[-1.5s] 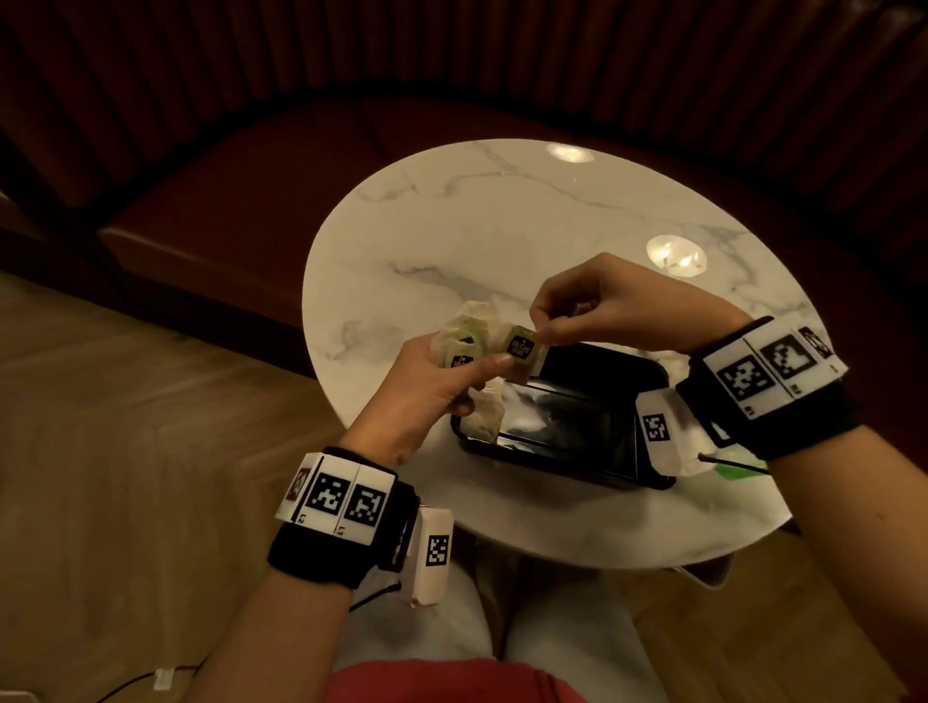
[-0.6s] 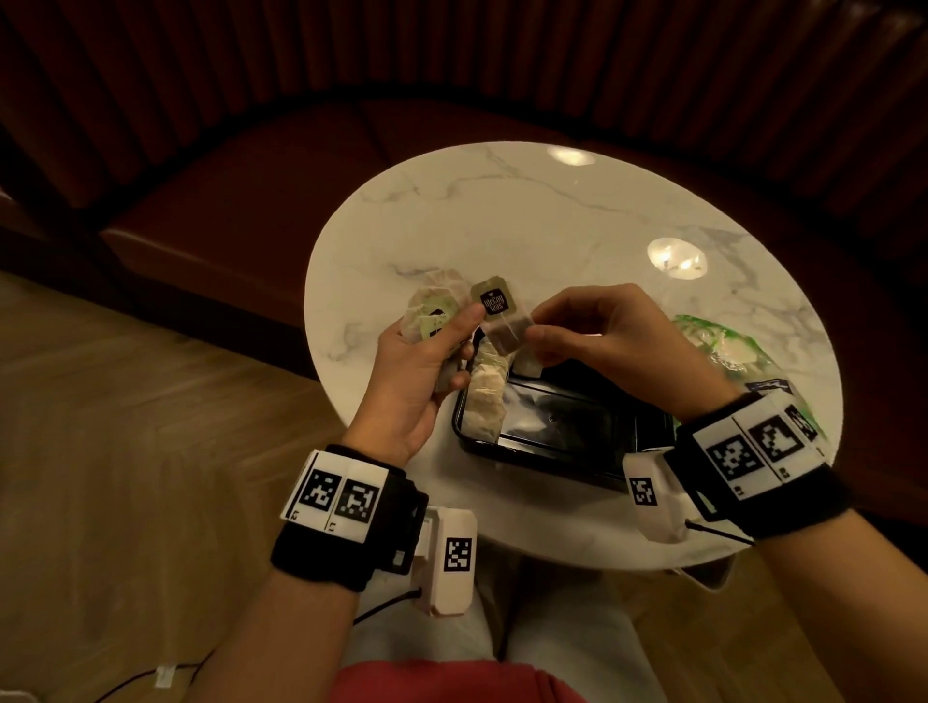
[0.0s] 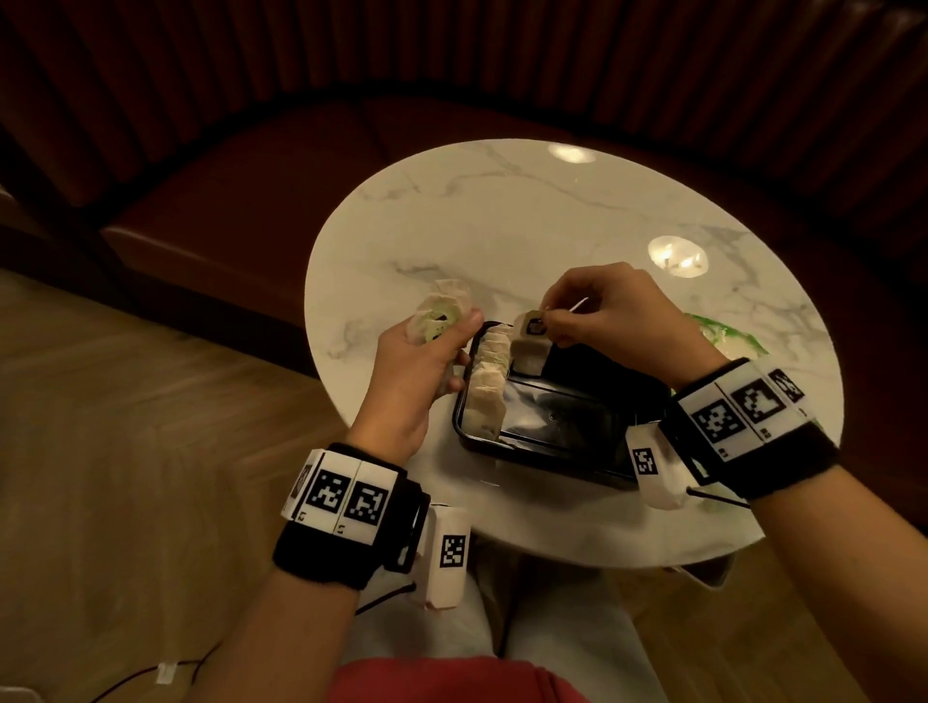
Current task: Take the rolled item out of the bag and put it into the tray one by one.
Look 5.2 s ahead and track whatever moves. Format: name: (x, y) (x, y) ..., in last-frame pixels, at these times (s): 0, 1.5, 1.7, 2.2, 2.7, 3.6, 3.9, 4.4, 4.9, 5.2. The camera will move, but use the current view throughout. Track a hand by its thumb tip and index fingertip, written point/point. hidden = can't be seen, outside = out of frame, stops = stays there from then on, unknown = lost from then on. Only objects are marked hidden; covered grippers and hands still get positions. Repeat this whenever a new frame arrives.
rolled tea bag with green tag: (531, 342) (525, 362) stops
rolled tea bag with green tag: hidden (449, 363) (449, 363) (455, 373) (469, 360) (486, 300) (490, 310) (499, 312) (494, 323) (511, 335)
rolled white tea bag: (441, 312) (465, 315) (464, 315) hidden hidden (448, 327) (440, 305) (446, 305) (449, 309) (468, 318)
left hand: (481, 314)/(473, 318) (444, 292)/(481, 329) (445, 296)/(480, 331) (427, 297)/(498, 333) (462, 294)/(511, 329) (488, 331)/(488, 321) (482, 306)/(476, 306) (488, 310)/(486, 306) (488, 314)/(490, 303) (503, 330)/(503, 324)
right hand: (548, 316)/(543, 317) (566, 373)/(562, 371) (552, 387)/(548, 382) (491, 329)/(487, 328) (480, 323)/(482, 324) (510, 319)/(511, 286) (518, 328)/(534, 298) (522, 328)/(526, 303) (505, 349)/(509, 321) (525, 315)/(519, 309)

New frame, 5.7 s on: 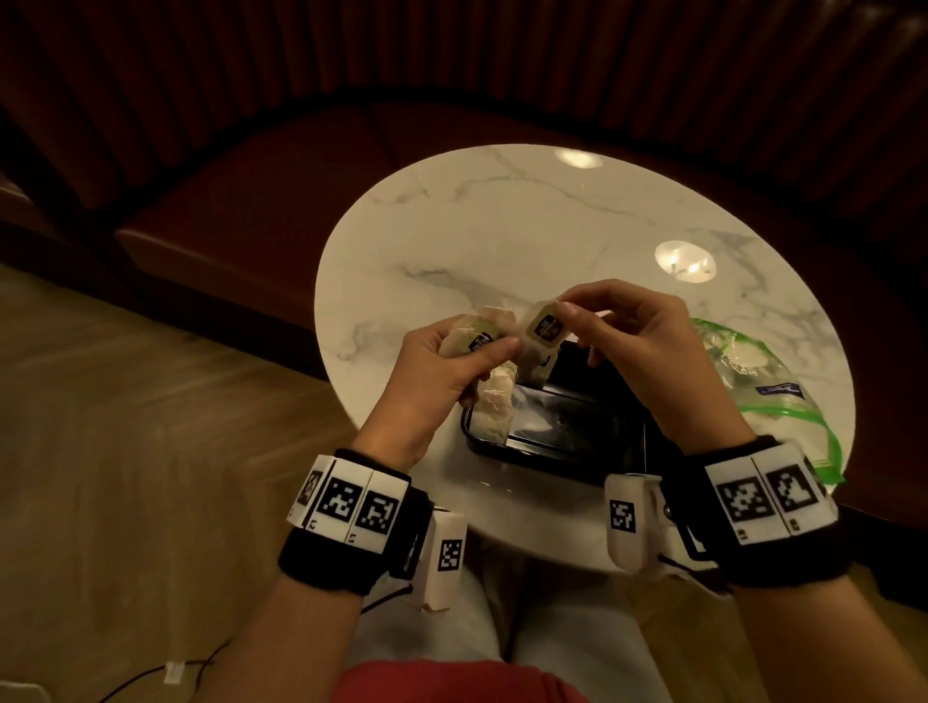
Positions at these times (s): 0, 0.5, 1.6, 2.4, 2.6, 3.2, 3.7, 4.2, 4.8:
rolled tea bag with green tag: (541, 338) (543, 363) (528, 373) (528, 373) (528, 373) (528, 373) (528, 373) (528, 373) hidden
rolled tea bag with green tag: (471, 339) (433, 343) (459, 343) (470, 343) (496, 313) (508, 302) (515, 318) (527, 345) (529, 362)
rolled tea bag with green tag: hidden hidden hidden hidden hidden (469, 329) (456, 315) (476, 326) (435, 322)
rolled white tea bag: (492, 320) (448, 355) (463, 321) (482, 310) (458, 321) hidden hidden hidden hidden
left hand: (512, 345)/(510, 331) (461, 327)/(470, 337) (506, 350)/(498, 334) (529, 380)/(504, 321) (508, 350)/(503, 314) (514, 343)/(513, 332) (499, 317)/(498, 311) (513, 334)/(510, 333) (473, 322)/(465, 324)
right hand: (564, 309)/(556, 304) (559, 343)/(557, 346) (483, 336)/(477, 334) (490, 336)/(492, 339) (532, 302)/(533, 303) (531, 303)/(526, 274) (538, 339)/(546, 291) (536, 317)/(531, 309) (551, 347)/(542, 350)

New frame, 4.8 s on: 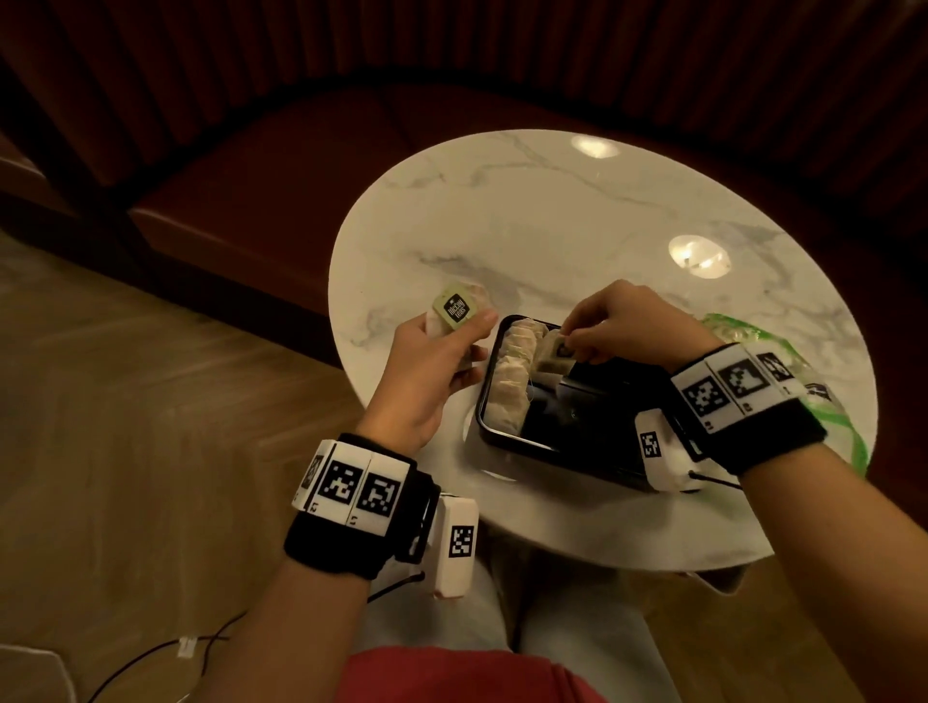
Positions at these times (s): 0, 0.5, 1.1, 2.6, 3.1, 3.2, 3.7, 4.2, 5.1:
rolled tea bag with green tag: (454, 310) (456, 319) (463, 349) (507, 342) (564, 349) (549, 325) (542, 306) (561, 330) (560, 360)
rolled white tea bag: hidden hidden hidden hidden (508, 339) (496, 325) (479, 311) (500, 324) (468, 367)
left hand: (493, 311)/(485, 313) (497, 322)/(489, 322) (496, 354)/(496, 357) (541, 373)/(537, 342) (535, 357)/(546, 346) (526, 342)/(536, 330) (518, 315)/(516, 320) (539, 332)/(539, 332) (495, 370)/(491, 368)
right hand: (570, 339)/(561, 342) (558, 352)/(556, 348) (577, 381)/(580, 387) (530, 323)/(528, 323) (533, 311)/(524, 305) (546, 283)/(529, 273) (568, 334)/(585, 287) (561, 322)/(553, 294) (569, 356)/(568, 349)

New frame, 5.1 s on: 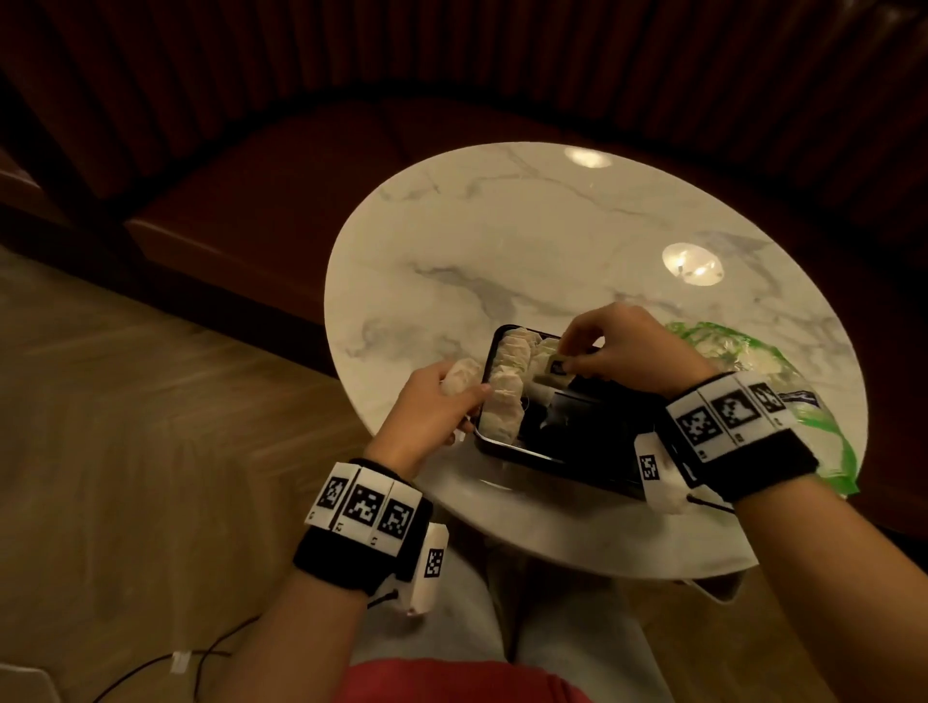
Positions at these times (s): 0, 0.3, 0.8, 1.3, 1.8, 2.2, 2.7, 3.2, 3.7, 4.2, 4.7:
rolled tea bag with green tag: (552, 370) (546, 382) (543, 389) (541, 378) stops
rolled white tea bag: hidden hidden hidden hidden hidden hidden (499, 358) (494, 358) (529, 329) (536, 325) (541, 316)
rolled white tea bag: (463, 377) (463, 386) (466, 390) (465, 392) (466, 391) (465, 373) (487, 367) (484, 367) (482, 338) (481, 336) (486, 329)
left hand: (489, 380)/(486, 378) (485, 396)/(481, 388) (486, 401)/(482, 399) (484, 401)/(480, 402) (484, 400)/(482, 401) (510, 399)/(491, 365) (530, 369)/(537, 355) (536, 386)/(538, 352) (517, 351)/(522, 344) (518, 344)/(519, 356) (552, 353)/(526, 317)
right hand: (563, 365)/(561, 359) (556, 373)/(554, 365) (565, 380)/(564, 375) (554, 422)/(536, 409) (550, 421)/(536, 407) (537, 392)/(521, 381) (519, 332)/(501, 323) (505, 337)/(511, 333) (546, 308)/(539, 299) (547, 303)/(542, 280) (558, 289)/(559, 285)

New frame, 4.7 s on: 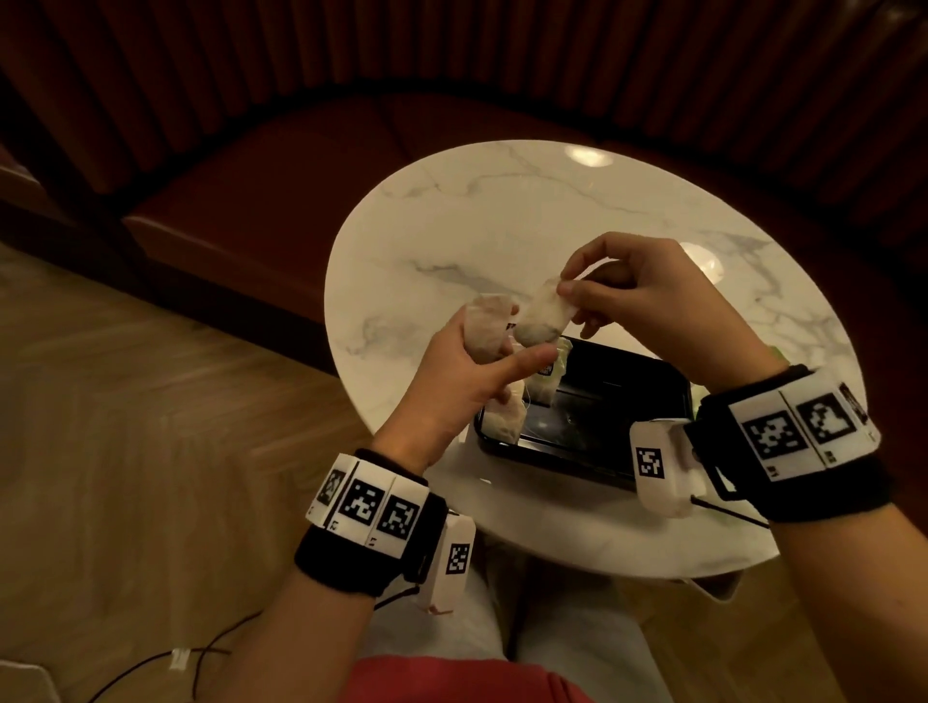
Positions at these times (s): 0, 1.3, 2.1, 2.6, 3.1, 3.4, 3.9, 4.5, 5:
rolled white tea bag: (544, 315) (541, 317) (540, 381) (542, 387) stops
rolled white tea bag: (487, 328) (454, 314) (464, 377) (465, 377) (460, 376) (483, 373) (506, 360) (531, 349) (518, 339)
left hand: (554, 352)/(527, 316) (506, 330)/(490, 336) (486, 405)/(477, 383) (486, 408)/(475, 391) (492, 408)/(473, 385) (525, 393)/(506, 370) (549, 388)/(548, 371) (533, 335)/(533, 321) (520, 322)/(511, 310)
right hand: (559, 287)/(561, 284) (563, 306)/(556, 291) (545, 364)/(540, 359) (578, 422)/(549, 417) (555, 426)/(532, 409) (513, 354)/(500, 338) (518, 340)/(512, 346) (546, 316)/(527, 317) (562, 326)/(552, 291)

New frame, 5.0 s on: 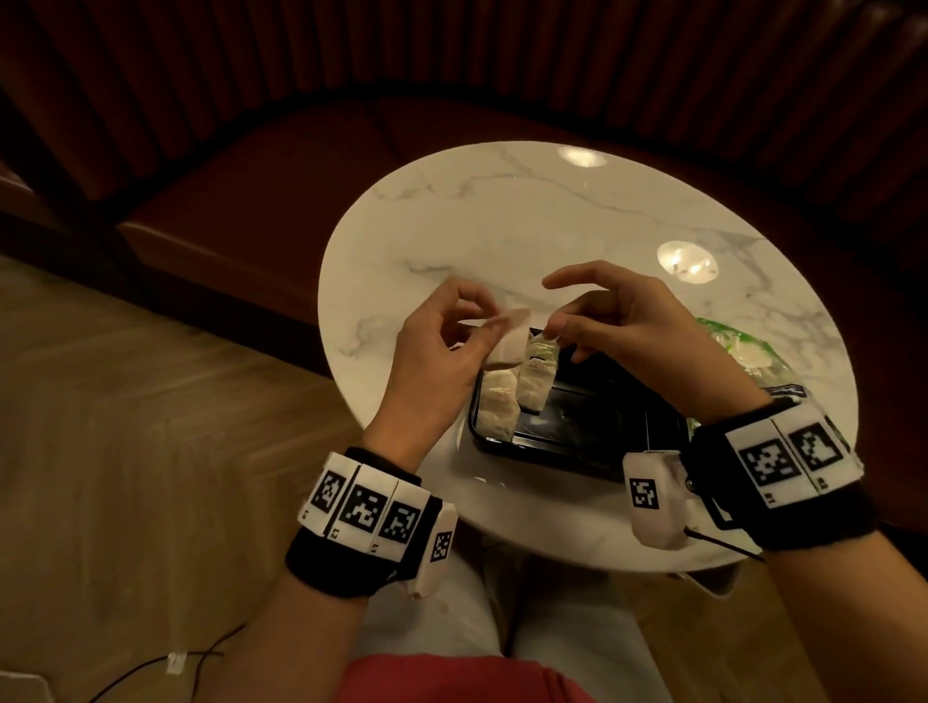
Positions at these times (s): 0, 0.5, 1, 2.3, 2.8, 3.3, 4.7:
rolled white tea bag: (508, 336) (516, 335) (501, 330) (521, 333) (527, 342) (525, 340) (545, 369)
left hand: (509, 319)/(500, 308) (505, 315)/(514, 303) (485, 296)/(502, 299) (501, 318)/(522, 303) (534, 345)/(531, 310) (529, 343)/(529, 311) (548, 373)/(554, 342)
right hand: (551, 322)/(540, 288) (560, 318)/(545, 289) (522, 361)/(525, 329) (519, 386)/(519, 353) (531, 397)/(529, 371) (538, 388)/(511, 384) (568, 347)/(546, 344)

